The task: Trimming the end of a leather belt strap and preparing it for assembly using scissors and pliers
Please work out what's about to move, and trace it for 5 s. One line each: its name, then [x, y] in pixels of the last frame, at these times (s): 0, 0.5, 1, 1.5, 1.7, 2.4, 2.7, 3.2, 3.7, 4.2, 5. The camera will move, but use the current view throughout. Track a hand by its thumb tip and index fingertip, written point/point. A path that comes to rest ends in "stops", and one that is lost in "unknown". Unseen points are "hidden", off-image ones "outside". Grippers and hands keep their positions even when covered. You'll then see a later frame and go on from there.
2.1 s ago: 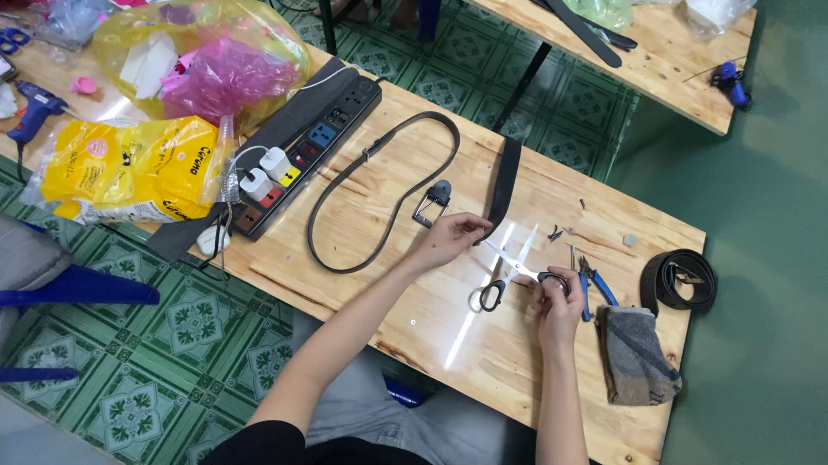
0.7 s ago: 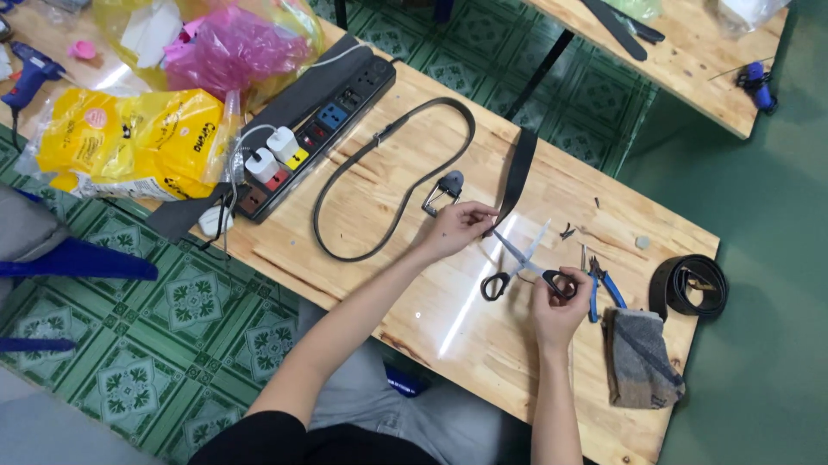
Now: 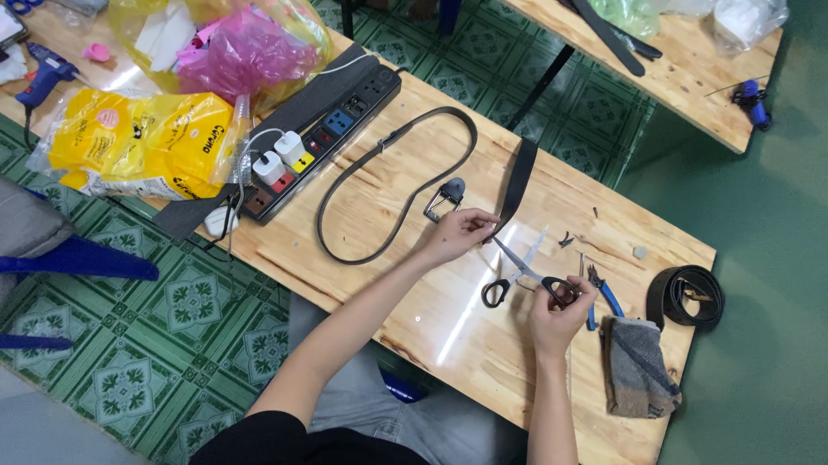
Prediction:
right hand: [545, 287]/[571, 279] [550, 287]/[566, 280] [544, 287]/[558, 278] [533, 280]/[552, 275] [534, 279]/[553, 274] [536, 283]/[557, 278] [536, 281]/[553, 277] [533, 284]/[541, 286] [542, 280]/[542, 267] [542, 277]/[533, 271] [539, 279]/[531, 273]

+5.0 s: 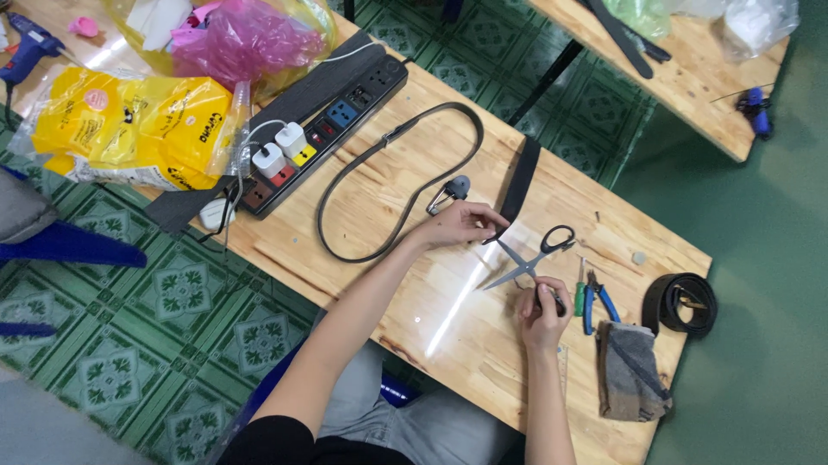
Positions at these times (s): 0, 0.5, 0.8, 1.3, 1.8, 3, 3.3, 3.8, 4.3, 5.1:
black leather belt strap: [519, 185] [522, 187] [521, 189] [517, 196] [518, 196] [519, 198] [521, 193] [522, 176] [527, 167] [522, 163]
black-handled scissors: [527, 266] [532, 266] [531, 264] [528, 255] [526, 243] [534, 254] [536, 251] [542, 234] stops
left hand: [494, 236]/[506, 221] [500, 233]/[509, 219] [501, 232]/[509, 222] [492, 228]/[505, 219] [491, 222]/[511, 222] [492, 238]/[512, 224] [494, 229]/[513, 216] [498, 209]/[517, 201] [517, 213]/[514, 200] [500, 220]/[513, 180]
right hand: [544, 286]/[536, 280] [546, 282]/[540, 279] [545, 282]/[548, 279] [528, 281]/[553, 270] [540, 268]/[554, 261] [537, 270]/[553, 267] [548, 268]/[556, 265] [554, 248]/[561, 247] [561, 247]/[565, 242] [550, 250]/[556, 246]

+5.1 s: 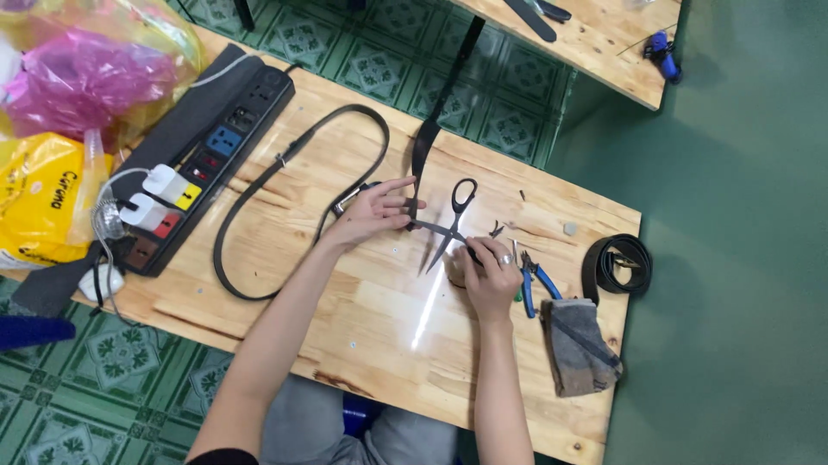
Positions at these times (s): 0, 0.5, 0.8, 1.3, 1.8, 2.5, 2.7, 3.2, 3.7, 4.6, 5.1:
black leather belt strap: [419, 160] [411, 167] [416, 170] [412, 164] [415, 163] [419, 164] [419, 164] [421, 165] [454, 186] [440, 188] [445, 188]
black-handled scissors: [452, 232] [444, 258] [433, 267] [446, 243] [470, 250] [442, 251] [438, 252] [431, 255] [430, 261] [440, 260] [440, 260]
left hand: [408, 224]/[414, 179] [408, 233]/[408, 167] [403, 241]/[413, 177] [412, 220]/[417, 181] [403, 199]/[414, 185] [404, 204]/[415, 193] [404, 204]/[416, 193] [409, 206]/[415, 188] [443, 242]/[449, 223] [452, 259]/[450, 238] [454, 264]/[453, 247]
right hand: [463, 246]/[468, 242] [446, 265]/[462, 273] [476, 278]/[465, 275] [494, 249]/[485, 240] [524, 262]/[524, 251] [491, 245]/[484, 235] [481, 245]/[480, 244] [467, 248]/[467, 249] [457, 252]/[462, 244] [444, 258]/[449, 241] [445, 255]/[450, 239]

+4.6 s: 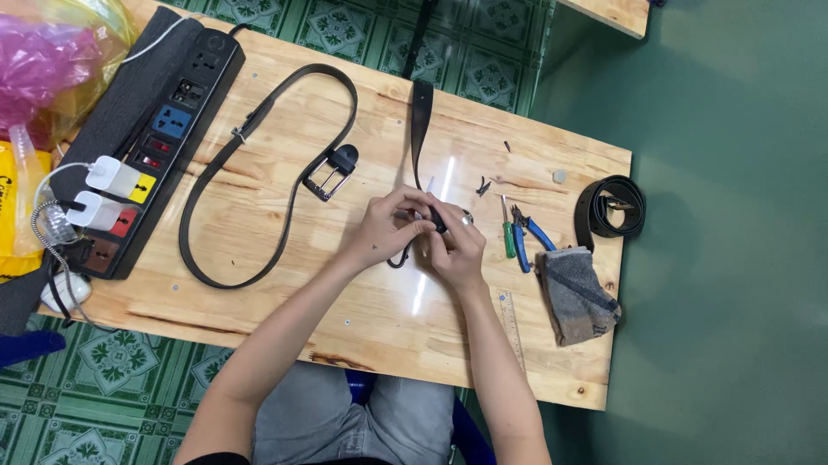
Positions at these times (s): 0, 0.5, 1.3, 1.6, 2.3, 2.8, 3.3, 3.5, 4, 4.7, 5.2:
black leather belt strap: [417, 149] [422, 148] [416, 144] [412, 139] [413, 137] [412, 137] [405, 128] stops
blue-handled cutting pliers: [523, 227] [523, 227] [523, 227] [523, 227] [524, 230] [542, 208] [460, 209] [468, 220] [456, 215] [452, 215] [459, 215]
left hand: [438, 224]/[434, 202] [440, 228]/[438, 210] [438, 216]/[443, 203] [424, 194]/[428, 193] [425, 197]/[429, 196] [426, 197]/[431, 195] [417, 185]/[424, 185] [416, 184]/[422, 184] [427, 194]/[432, 191] stops
right hand: [429, 224]/[433, 205] [430, 220]/[433, 203] [432, 215]/[440, 210] [472, 204]/[476, 208] [522, 262]/[537, 248] [530, 246]/[555, 219] [458, 239]/[446, 201] [460, 226]/[464, 198] [447, 215]/[464, 192] [448, 216]/[459, 195] [455, 216]/[465, 197]

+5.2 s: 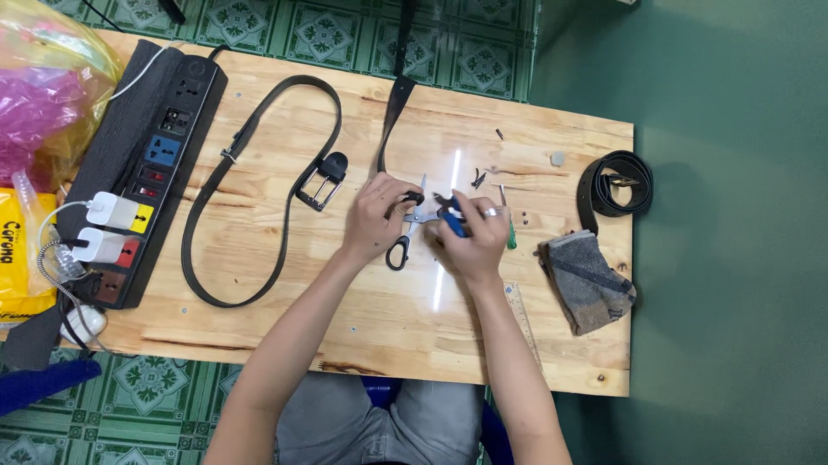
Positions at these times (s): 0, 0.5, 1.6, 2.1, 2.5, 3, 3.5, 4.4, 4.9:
left hand: [416, 198]/[420, 194] [416, 199]/[420, 196] [418, 201]/[420, 196] [420, 203]/[422, 198] [421, 205]/[423, 200] [420, 203]/[420, 194] [426, 218]/[419, 201] [407, 209]/[402, 215] [406, 212]/[399, 219]
right hand: [446, 213]/[453, 193] [442, 217]/[447, 193] [454, 214]/[462, 195] [445, 217]/[447, 195] [447, 217]/[448, 201] [460, 217]/[464, 195] [446, 215]/[448, 196] [440, 209]/[436, 198] [451, 208]/[449, 195]

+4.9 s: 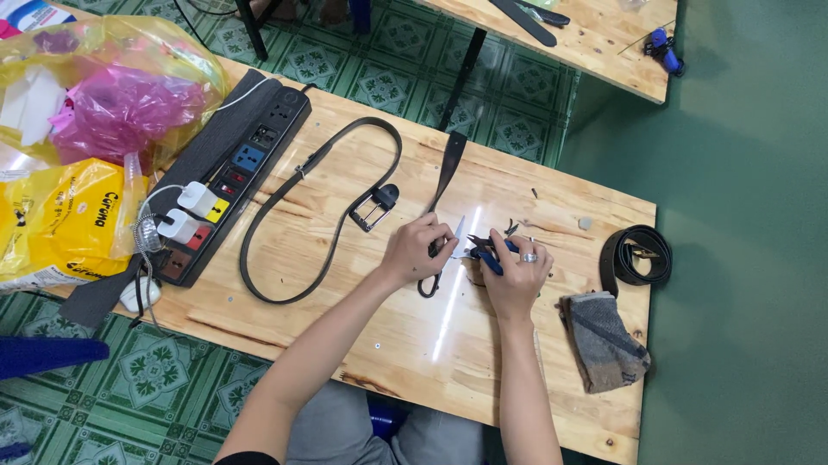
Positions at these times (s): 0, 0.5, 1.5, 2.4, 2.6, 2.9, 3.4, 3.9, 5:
blue-handled cutting pliers: [486, 251] [485, 250] [486, 254] [470, 257] [479, 254] stops
left hand: [453, 242]/[445, 248] [456, 251]/[453, 243] [448, 234]/[436, 228] [454, 229]/[443, 228] [459, 235]/[451, 235] stops
right hand: [490, 247]/[492, 235] [486, 251]/[492, 235] [485, 253]/[497, 232] [466, 258]/[479, 236] [476, 255]/[485, 239] [479, 252]/[483, 237] [471, 250]/[481, 238] [474, 259]/[483, 242] [478, 252]/[484, 241]

